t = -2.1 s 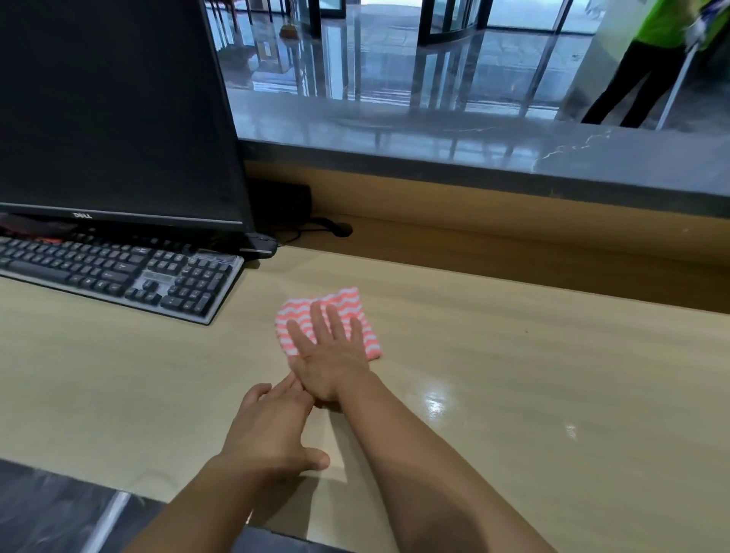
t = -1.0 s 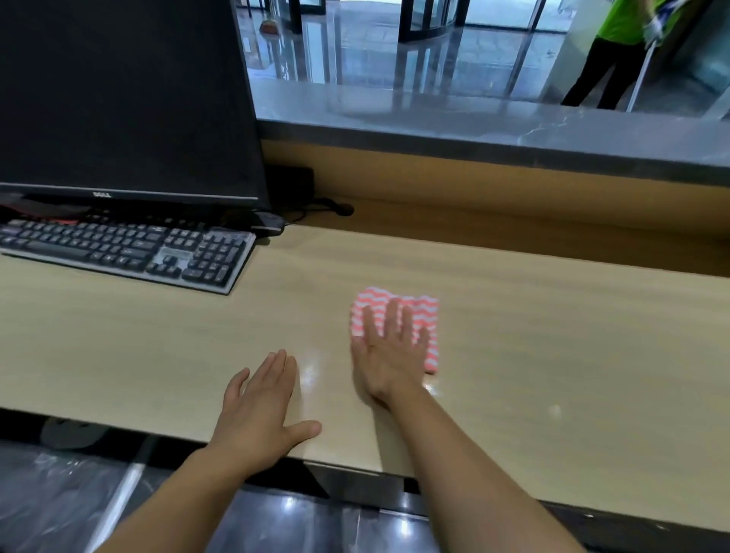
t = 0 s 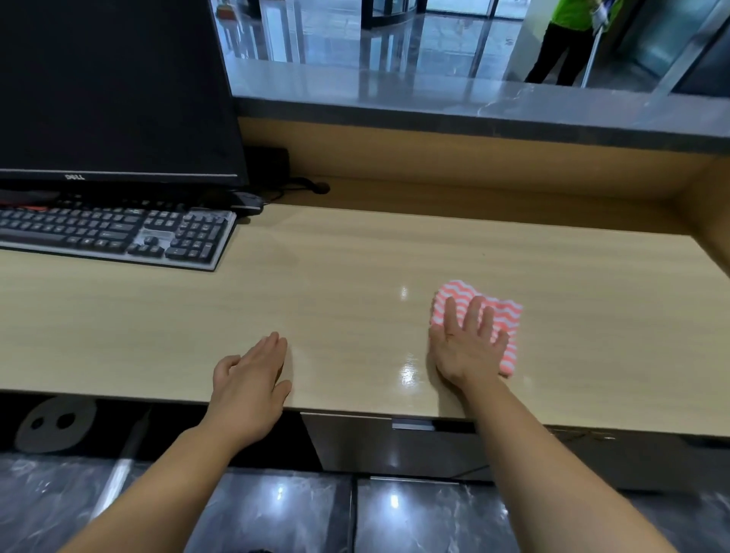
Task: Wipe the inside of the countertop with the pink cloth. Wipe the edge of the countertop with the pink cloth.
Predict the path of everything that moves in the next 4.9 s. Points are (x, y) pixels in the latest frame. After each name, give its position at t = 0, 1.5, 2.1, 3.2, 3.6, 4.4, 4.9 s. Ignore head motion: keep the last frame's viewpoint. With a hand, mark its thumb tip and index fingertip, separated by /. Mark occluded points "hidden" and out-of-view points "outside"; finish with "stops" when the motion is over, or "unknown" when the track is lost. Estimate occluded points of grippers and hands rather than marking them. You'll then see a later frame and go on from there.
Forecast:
pink and white zigzag cloth: (477, 325) (387, 374) (453, 354) (404, 372) (441, 334) (489, 89) (466, 76)
left hand: (286, 372)/(284, 328) (254, 372)/(255, 360) (279, 340)/(268, 373) (258, 323)/(246, 346) (264, 264)/(248, 296) (354, 88)/(342, 117) (335, 73)/(322, 77)
right hand: (438, 321)/(454, 295) (346, 376)/(363, 338) (419, 360)/(429, 327) (396, 400)/(378, 363) (422, 326)/(426, 312) (475, 75)/(480, 70) (460, 94)/(456, 75)

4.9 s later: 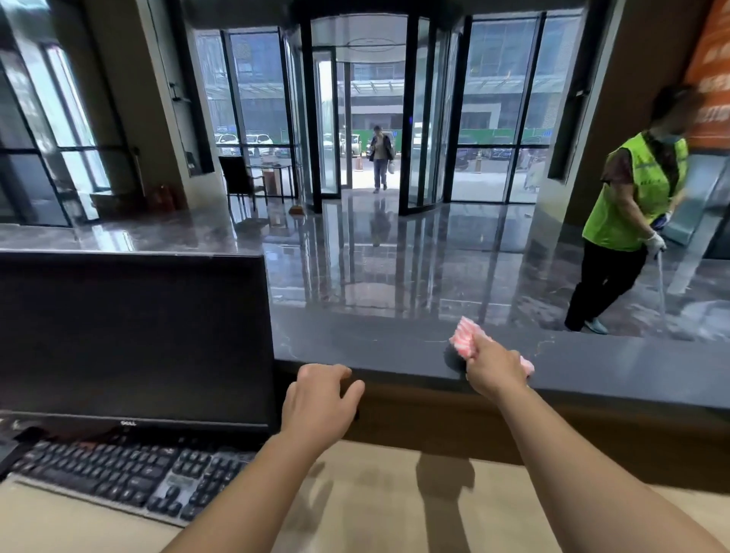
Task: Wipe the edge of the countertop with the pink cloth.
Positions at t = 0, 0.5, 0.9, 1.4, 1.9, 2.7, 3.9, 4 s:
pink and white zigzag cloth: (481, 347) (338, 342) (457, 336) (369, 325) (438, 325) (394, 352) (513, 335) (483, 338)
left hand: (358, 373)/(349, 365) (316, 359)/(316, 335) (325, 361)/(336, 337) (325, 361)/(343, 340) (331, 365)/(342, 354) (339, 362)/(351, 353) (438, 377)/(450, 349) (439, 379)/(449, 352)
right hand: (478, 364)/(472, 342) (320, 352)/(314, 344) (441, 345)/(436, 333) (351, 334)/(344, 327) (424, 335)/(421, 321) (373, 362)/(366, 346) (499, 342)/(486, 335) (469, 348)/(457, 337)

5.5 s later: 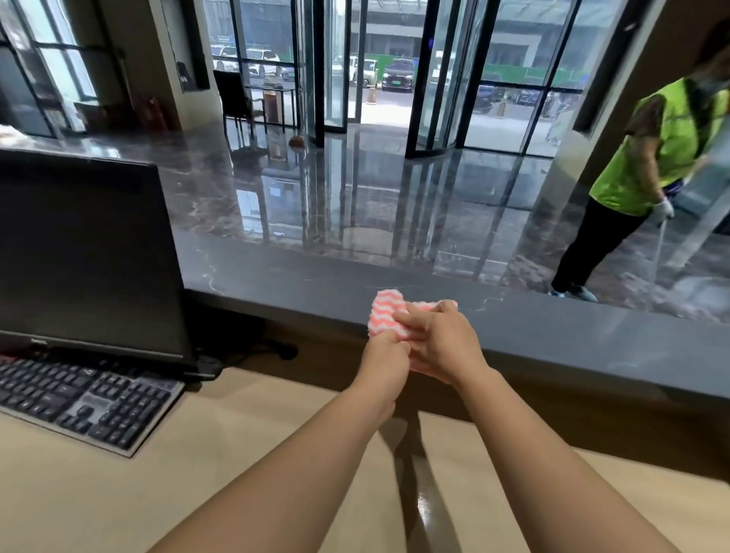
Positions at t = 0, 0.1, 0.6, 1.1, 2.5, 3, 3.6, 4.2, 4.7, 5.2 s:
pink and white zigzag cloth: (406, 323) (439, 329) (469, 336) (371, 314) (630, 343) (534, 316) (641, 321) (533, 331) outside (568, 360)
left hand: (403, 350)/(423, 338) (439, 358)/(461, 346) (456, 364)/(480, 350) (358, 339)/(379, 326) (475, 334)/(466, 337) (458, 336)/(462, 344) (471, 332)/(463, 342) (464, 333)/(460, 344) (466, 338)/(463, 348) (481, 365)/(478, 318)
right hand: (389, 353)/(380, 328) (425, 355)/(426, 320) (459, 341)/(462, 325) (353, 322)/(364, 308) (592, 330)/(589, 318) (514, 315)/(502, 297) (608, 315)/(606, 302) (513, 332)/(500, 311) outside/(717, 355) (538, 364)/(543, 324)

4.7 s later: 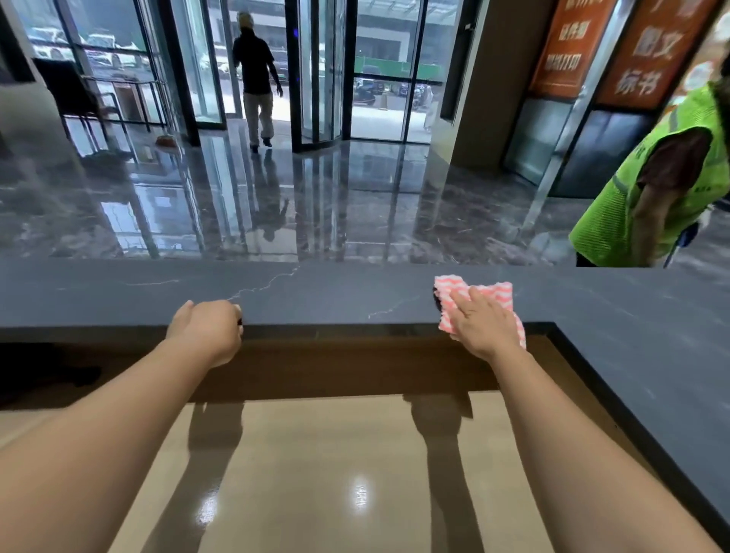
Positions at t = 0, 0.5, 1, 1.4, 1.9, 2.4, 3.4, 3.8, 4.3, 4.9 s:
pink and white zigzag cloth: (478, 309) (330, 318) (441, 300) (508, 281) (425, 305) (526, 314) (318, 313) (333, 304) (497, 293) (521, 281)
left hand: (234, 317)/(234, 327) (242, 340)/(239, 295) (345, 324)/(356, 279) (381, 324)/(400, 288) (379, 330)/(392, 300) (512, 353)/(515, 342) (300, 349)/(325, 337) (336, 343)/(351, 334) (488, 306)/(480, 288) (504, 313)/(504, 319)
right hand: (454, 304)/(454, 289) (300, 327)/(309, 289) (428, 299)/(422, 282) (486, 277)/(492, 266) (413, 313)/(400, 296) (537, 343)/(514, 309) (316, 332)/(310, 311) (332, 326)/(328, 310) (497, 297)/(476, 286) (505, 283)/(498, 266)

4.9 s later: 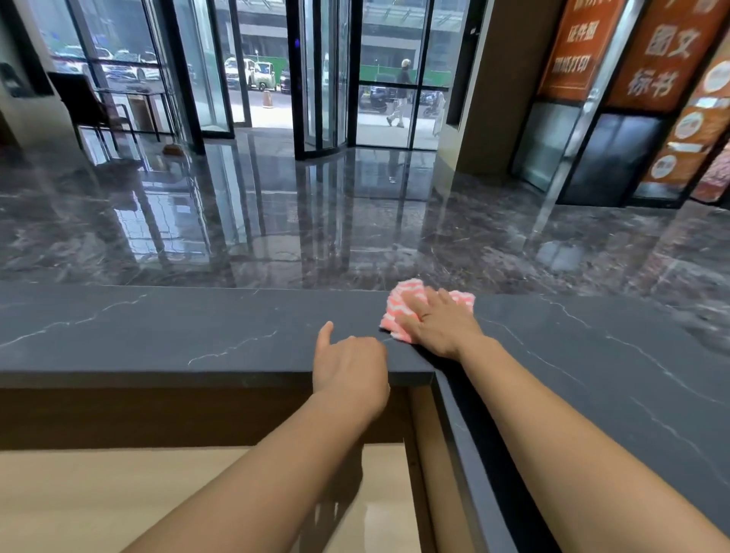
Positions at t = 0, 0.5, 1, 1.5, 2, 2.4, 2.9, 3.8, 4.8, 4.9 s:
pink and white zigzag cloth: (424, 311) (514, 316) (456, 352) (591, 365) (559, 323) (642, 330) (571, 369) (557, 404) outside outside
left hand: (370, 359)/(375, 365) (365, 353)/(372, 359) (366, 357)/(372, 367) (487, 380)/(468, 381) (533, 376)/(506, 380) (532, 379)/(501, 361) (551, 390)/(533, 391) (499, 424)/(494, 405) (481, 434)/(456, 440) (486, 447)/(480, 459)
right hand: (401, 315)/(404, 292) (481, 313)/(493, 298) (440, 355)/(435, 328) (578, 367)/(570, 341) (538, 321)/(529, 301) (612, 315)/(602, 305) (557, 372)/(535, 346) (535, 416)/(515, 376) outside outside/(712, 409)

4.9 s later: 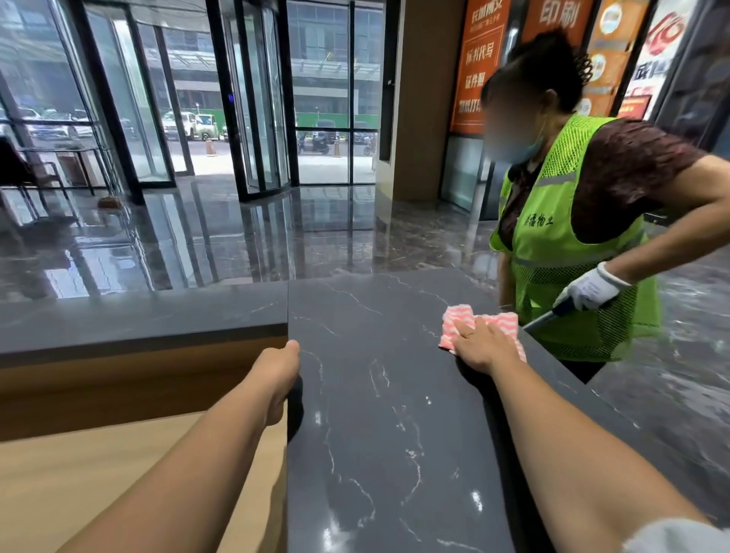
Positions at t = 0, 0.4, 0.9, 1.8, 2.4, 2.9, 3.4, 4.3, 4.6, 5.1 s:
pink and white zigzag cloth: (481, 334) (380, 352) (544, 370) (405, 388) (521, 367) (459, 424) (586, 401) (647, 458) (590, 475) (537, 417)
left hand: (293, 346)/(300, 362) (293, 369)/(308, 389) (345, 443)/(336, 427) (414, 460)/(379, 436) (451, 488)/(395, 446) (457, 514)/(408, 490) (454, 510)/(394, 464) (460, 531)/(414, 503) (462, 522)/(406, 486) (467, 521)/(405, 473)
right hand: (459, 335)/(459, 319) (363, 362)/(357, 340) (523, 375)/(525, 359) (392, 404)/(386, 372) (506, 380)/(502, 359) (446, 445)/(435, 419) (576, 411)/(565, 397) (637, 470)/(622, 447) (574, 497)/(562, 462) (528, 436)/(513, 407)

